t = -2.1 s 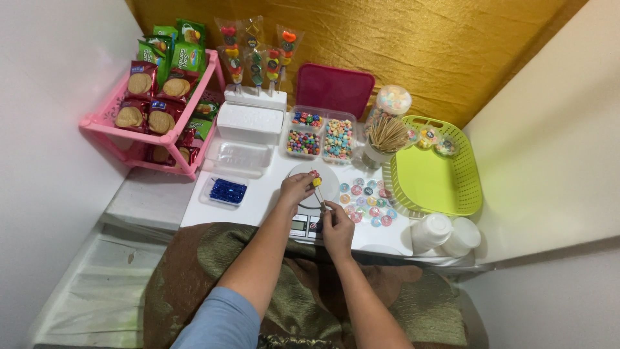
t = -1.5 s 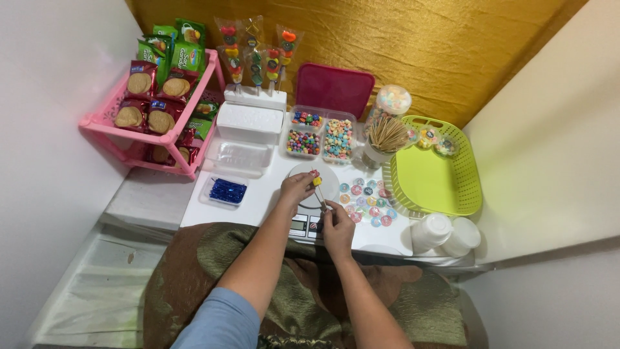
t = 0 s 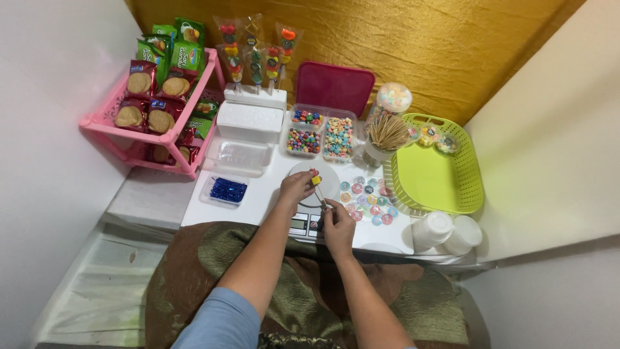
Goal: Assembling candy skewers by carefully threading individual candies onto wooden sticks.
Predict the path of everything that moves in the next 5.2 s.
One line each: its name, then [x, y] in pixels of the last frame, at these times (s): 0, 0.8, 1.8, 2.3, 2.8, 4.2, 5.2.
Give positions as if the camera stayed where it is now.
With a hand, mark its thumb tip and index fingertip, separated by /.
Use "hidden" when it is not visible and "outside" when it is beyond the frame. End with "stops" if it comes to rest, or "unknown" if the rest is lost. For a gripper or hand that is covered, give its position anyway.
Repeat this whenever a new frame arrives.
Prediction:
left hand: [314, 172]/[315, 173] [315, 173]/[316, 174] [315, 173]/[316, 174] [315, 174]/[316, 174] [316, 173]/[316, 174] [300, 136]/[301, 123] [295, 127]/[307, 117]

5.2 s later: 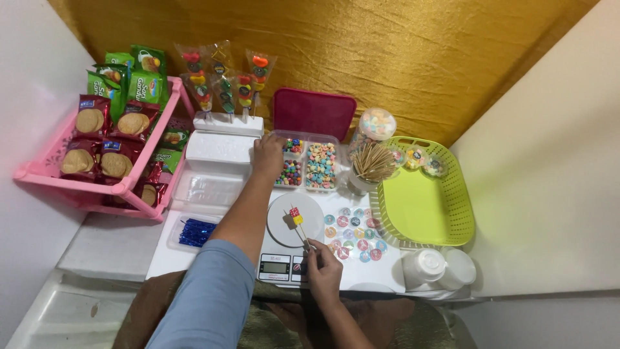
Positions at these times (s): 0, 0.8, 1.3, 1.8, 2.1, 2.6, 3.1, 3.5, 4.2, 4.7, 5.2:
blue candy: hidden [285, 175] [289, 195] [288, 197] [288, 194] [289, 194] [287, 193] [286, 192] [287, 195] [290, 197] [294, 197]
left hand: [273, 154]/[285, 143] [289, 180]/[290, 170] [289, 196]/[287, 186] [285, 199]/[289, 189] [288, 200]/[287, 189] [285, 195]/[284, 188] [288, 199]/[285, 188] [284, 195]/[285, 187] [286, 198]/[288, 186] [287, 198]/[291, 188] [291, 200]/[294, 190]

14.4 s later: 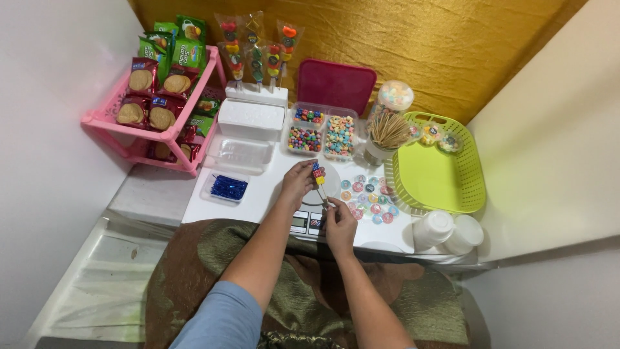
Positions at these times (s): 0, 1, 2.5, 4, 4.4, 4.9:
clear plastic wrapper: hidden hidden [240, 150] [302, 206] [304, 209] [309, 212]
left hand: [312, 165]/[316, 160] [292, 175]/[294, 170] [254, 152]/[250, 163] [286, 201]/[293, 185] [277, 191]/[277, 181] [295, 210]/[297, 208]
right hand: [330, 208]/[327, 200] [328, 209]/[324, 200] [340, 208]/[334, 201] [319, 213]/[316, 213] [329, 208]/[325, 210] [328, 207]/[326, 205]

